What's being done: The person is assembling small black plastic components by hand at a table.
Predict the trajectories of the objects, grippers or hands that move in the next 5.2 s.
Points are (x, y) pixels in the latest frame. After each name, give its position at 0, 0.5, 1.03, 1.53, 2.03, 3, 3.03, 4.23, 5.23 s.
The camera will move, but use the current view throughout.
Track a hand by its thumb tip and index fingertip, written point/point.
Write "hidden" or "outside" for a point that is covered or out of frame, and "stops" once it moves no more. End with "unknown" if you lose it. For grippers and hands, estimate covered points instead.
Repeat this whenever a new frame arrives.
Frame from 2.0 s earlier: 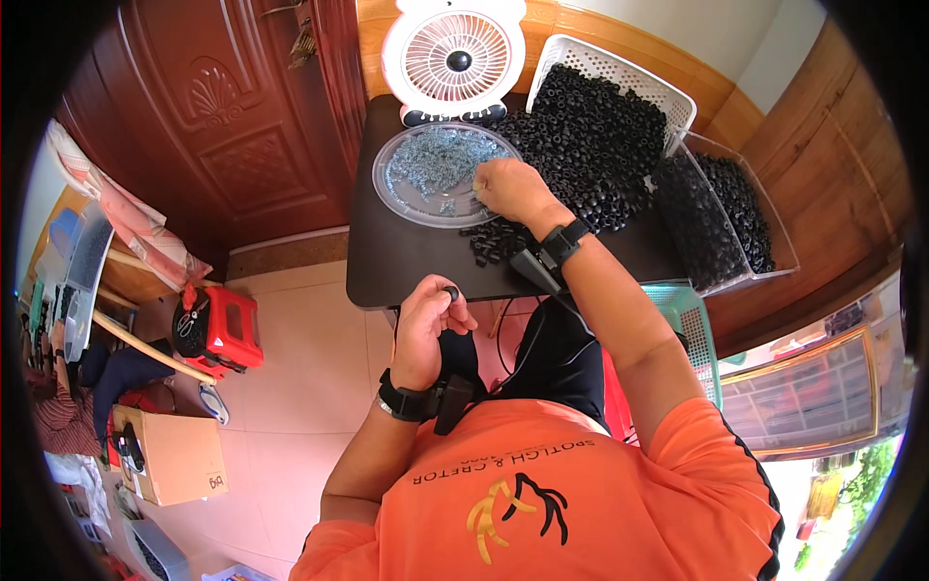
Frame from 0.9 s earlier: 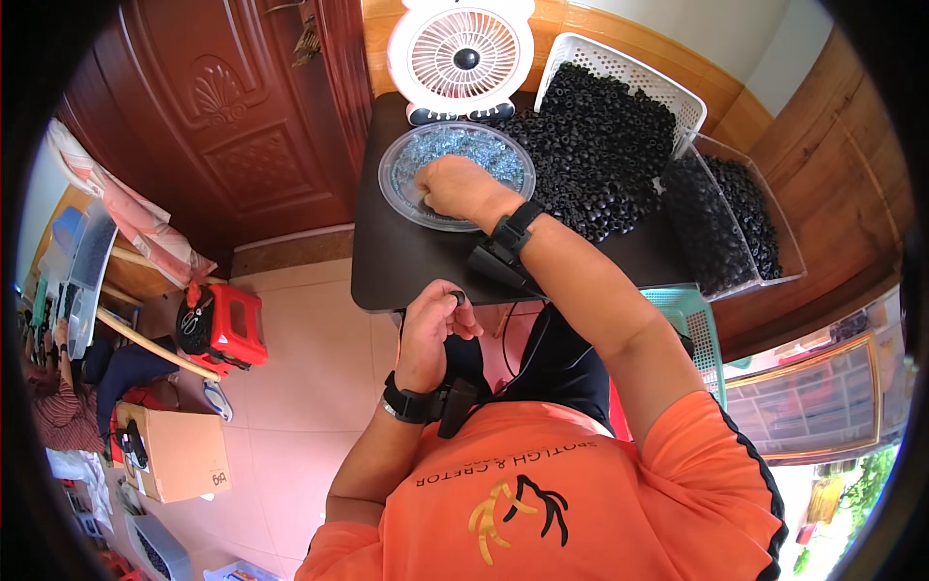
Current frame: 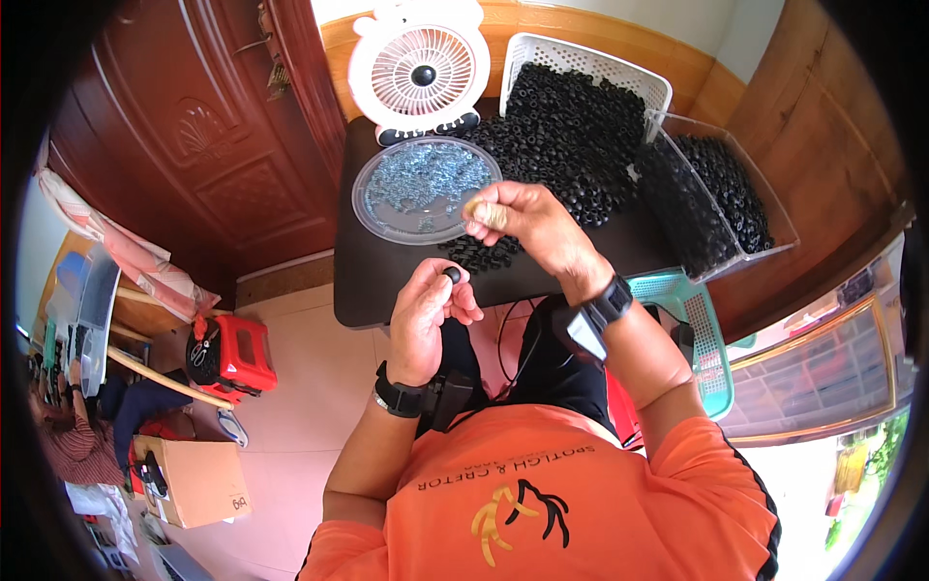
black plastic shell: (451, 275) (463, 286) (475, 299) (470, 306) (498, 307) (502, 318) (503, 317) (505, 314) (495, 317)
left hand: (444, 274)/(461, 278) (481, 294)/(500, 300) (464, 297)/(480, 303) (460, 305)/(474, 311) (491, 304)/(503, 311) (495, 315)/(509, 323) (496, 314)/(510, 323) (497, 309)/(511, 314) (484, 310)/(503, 317)
right hand: (473, 207)/(465, 219) (503, 306)/(492, 290) (567, 263)/(568, 257) (507, 261)/(509, 251) (519, 272)/(510, 266) (521, 301)/(506, 291) (521, 300)/(506, 291) (501, 330)/(507, 292) (496, 329)/(501, 298)

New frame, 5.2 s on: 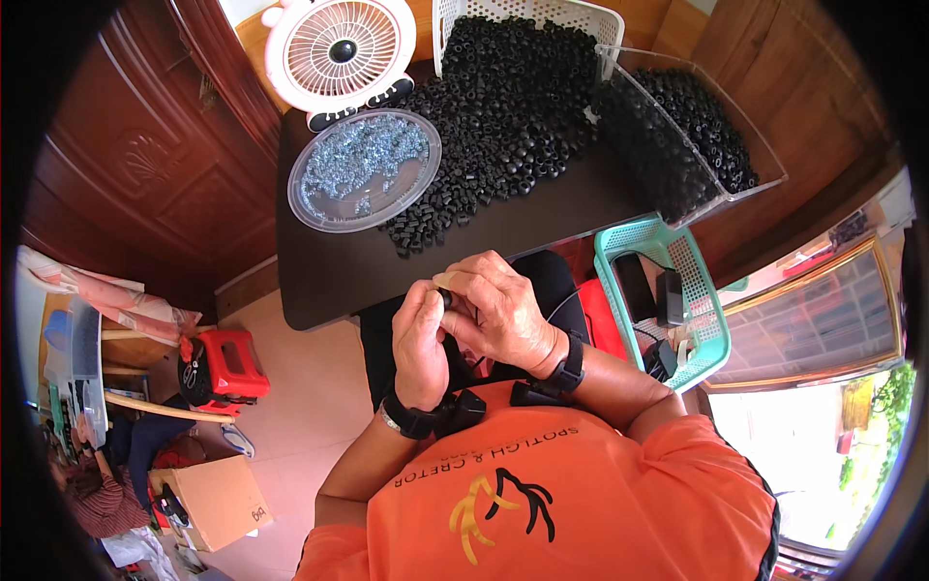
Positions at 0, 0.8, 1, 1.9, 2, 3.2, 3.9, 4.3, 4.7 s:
left hand: (430, 293)/(453, 297) (429, 293)/(459, 303) (433, 289)/(463, 288) (430, 292)/(460, 311) (431, 294)/(461, 309) (453, 283)/(467, 310) (453, 278)/(464, 305) (403, 274)/(428, 287) (396, 282)/(418, 292)
right hand: (447, 311)/(443, 279) (444, 311)/(443, 281) (445, 309)/(445, 276) (448, 313)/(444, 285) (447, 313)/(445, 284) (462, 297)/(484, 283) (469, 291)/(484, 276) (703, 104)/(718, 88) (523, 193)/(524, 184)

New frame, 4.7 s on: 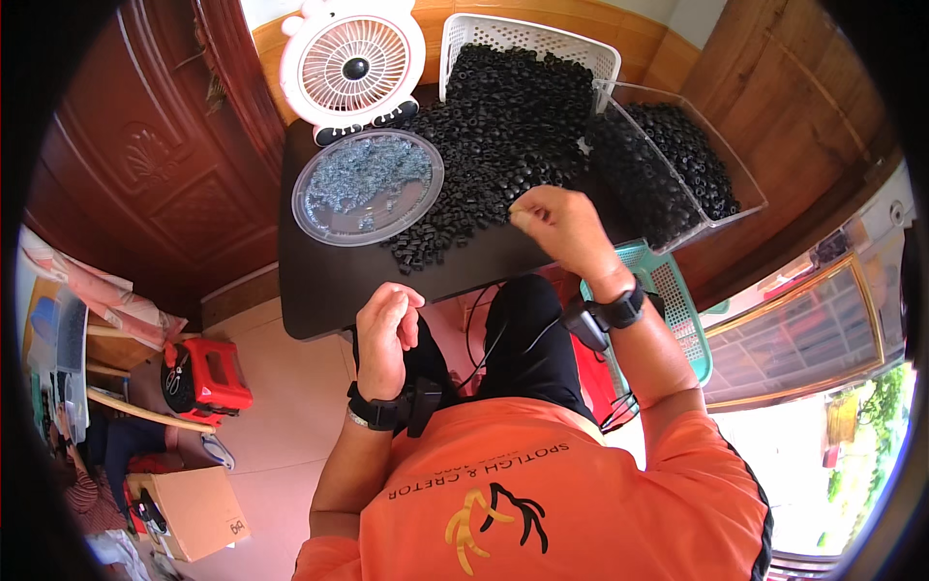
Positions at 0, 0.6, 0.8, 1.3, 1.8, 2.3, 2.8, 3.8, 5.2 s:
black plastic shell: hidden hidden hidden hidden (472, 247) (451, 292) (432, 290) (377, 295) (404, 292)
left hand: (400, 295)/(420, 306) (397, 294)/(417, 307) (398, 295)/(418, 309) (414, 296)/(431, 309) (427, 274)/(451, 264) (432, 288)/(458, 296) (411, 286)/(440, 292) (372, 301)/(390, 297) (399, 293)/(417, 294)
right hand: (522, 218)/(522, 209) (486, 223)/(490, 217) (497, 213)/(498, 211) (523, 168)/(523, 160) (475, 263)/(474, 230) (447, 310)/(440, 281) (429, 304)/(422, 278) (399, 196)/(406, 191) (421, 256)/(417, 250)

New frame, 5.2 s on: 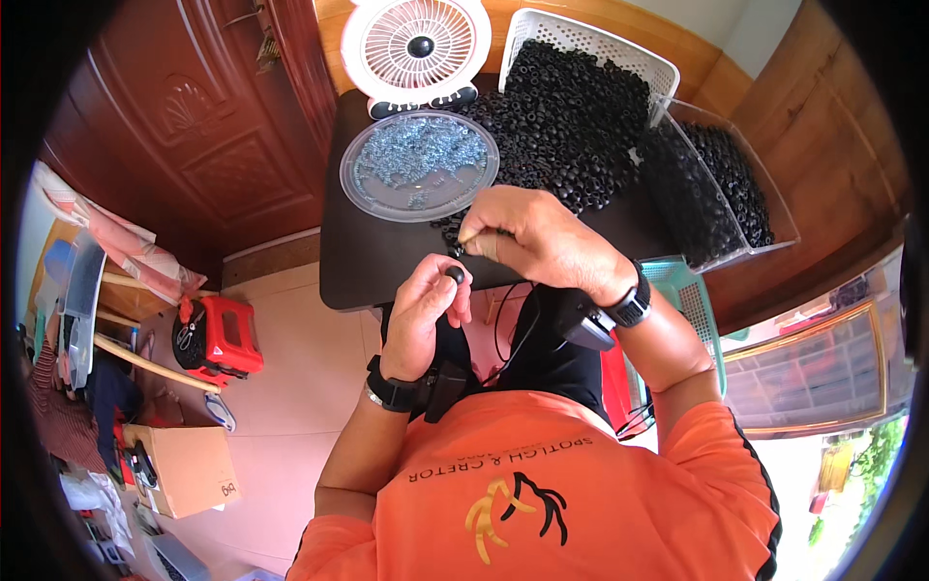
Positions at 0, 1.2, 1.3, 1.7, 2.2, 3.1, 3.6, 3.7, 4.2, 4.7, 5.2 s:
black plastic shell: (454, 275) (469, 282) (466, 278) (468, 279) (476, 289) (476, 286) hidden hidden hidden (490, 289) (490, 288)
tiny bluish metal insert: (459, 250) hidden hidden (501, 290) (507, 291) (492, 284) hidden hidden hidden hidden hidden
left hand: (450, 274)/(466, 278) (451, 277)/(482, 283) (451, 275)/(483, 280) (450, 277)/(479, 300) (458, 282)/(486, 308) (453, 281)/(483, 307) (460, 280)/(491, 297) (461, 281)/(488, 303) (472, 286)/(481, 312) (471, 281)/(494, 302) (469, 284)/(499, 300)
right hand: (478, 241)/(475, 234) (502, 318)/(507, 310) (495, 318)/(499, 310) (508, 298)/(507, 293) (517, 290)/(514, 288) (502, 290)/(504, 280) (489, 294)/(495, 287) (491, 291)/(495, 285) (492, 300)/(493, 292) (501, 300)/(504, 290) (501, 298)/(503, 284)

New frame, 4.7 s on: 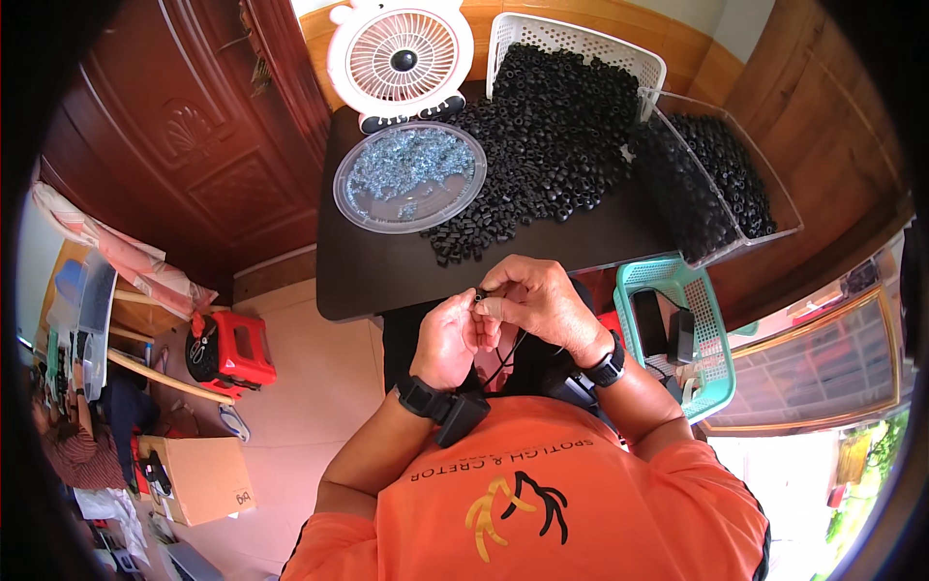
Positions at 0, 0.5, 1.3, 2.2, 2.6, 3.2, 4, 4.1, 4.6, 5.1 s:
black plastic shell: (479, 295) (478, 294) (414, 295) (454, 292) (472, 299) (468, 312) (464, 306) (465, 305) (466, 306) (472, 301)
small black plastic cap: hidden hidden hidden hidden (516, 255) (483, 289) (478, 287) (475, 291) stops
left hand: (461, 288)/(484, 308) (459, 291)/(489, 305) (403, 296)/(431, 302) (446, 293)/(467, 296) (467, 302)/(484, 301) (461, 315)/(479, 316) (454, 306)/(468, 311) (456, 306)/(469, 311) (459, 305)/(477, 308) (458, 296)/(482, 304)
right hand: (489, 306)/(492, 296) (488, 304)/(489, 290) (533, 237)/(532, 229) (533, 218)/(536, 208) (523, 254)/(519, 245) (496, 290)/(485, 281) (486, 292)/(479, 286) (484, 297)/(478, 293) (479, 307)/(475, 291) (471, 320)/(473, 283)

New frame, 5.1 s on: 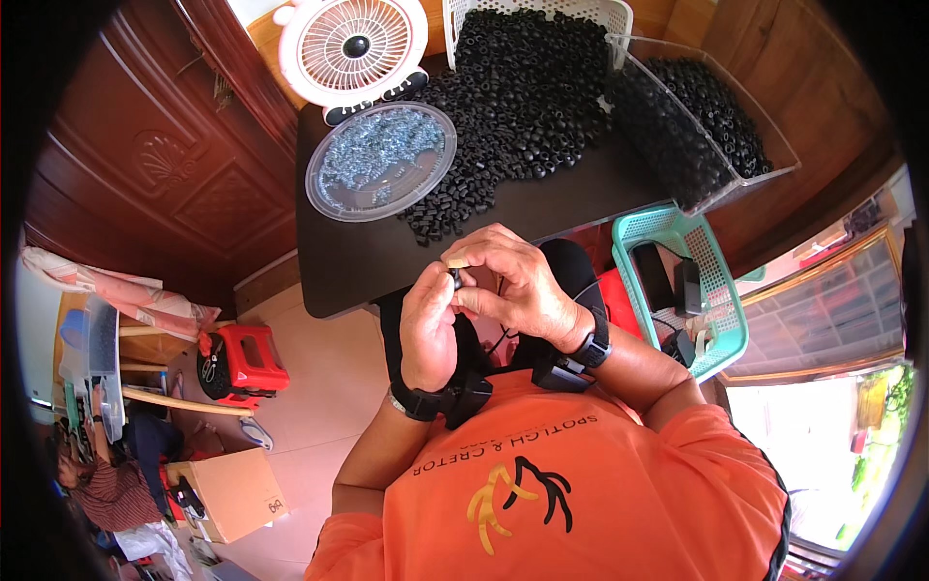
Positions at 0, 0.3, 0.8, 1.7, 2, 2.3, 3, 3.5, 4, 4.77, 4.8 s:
black plastic shell: hidden hidden hidden hidden hidden hidden hidden hidden (499, 221) (435, 273) (433, 272)
left hand: (439, 276)/(466, 280) (436, 274)/(463, 277) (436, 269)/(468, 273) (439, 280)/(470, 297) (401, 276)/(432, 276) (405, 270)/(436, 275) (388, 275)/(416, 276) (410, 273)/(439, 277) (454, 259)/(474, 255) (415, 272)/(443, 269) (413, 273)/(441, 270)
right hand: (457, 298)/(452, 260) (453, 300)/(453, 262) (460, 288)/(458, 251) (461, 295)/(463, 268) (627, 118)/(645, 99) (664, 99)/(670, 85) (547, 151)/(547, 148) (539, 172)/(543, 161) (510, 230)/(513, 210) (444, 282)/(431, 261) (442, 282)/(428, 262)

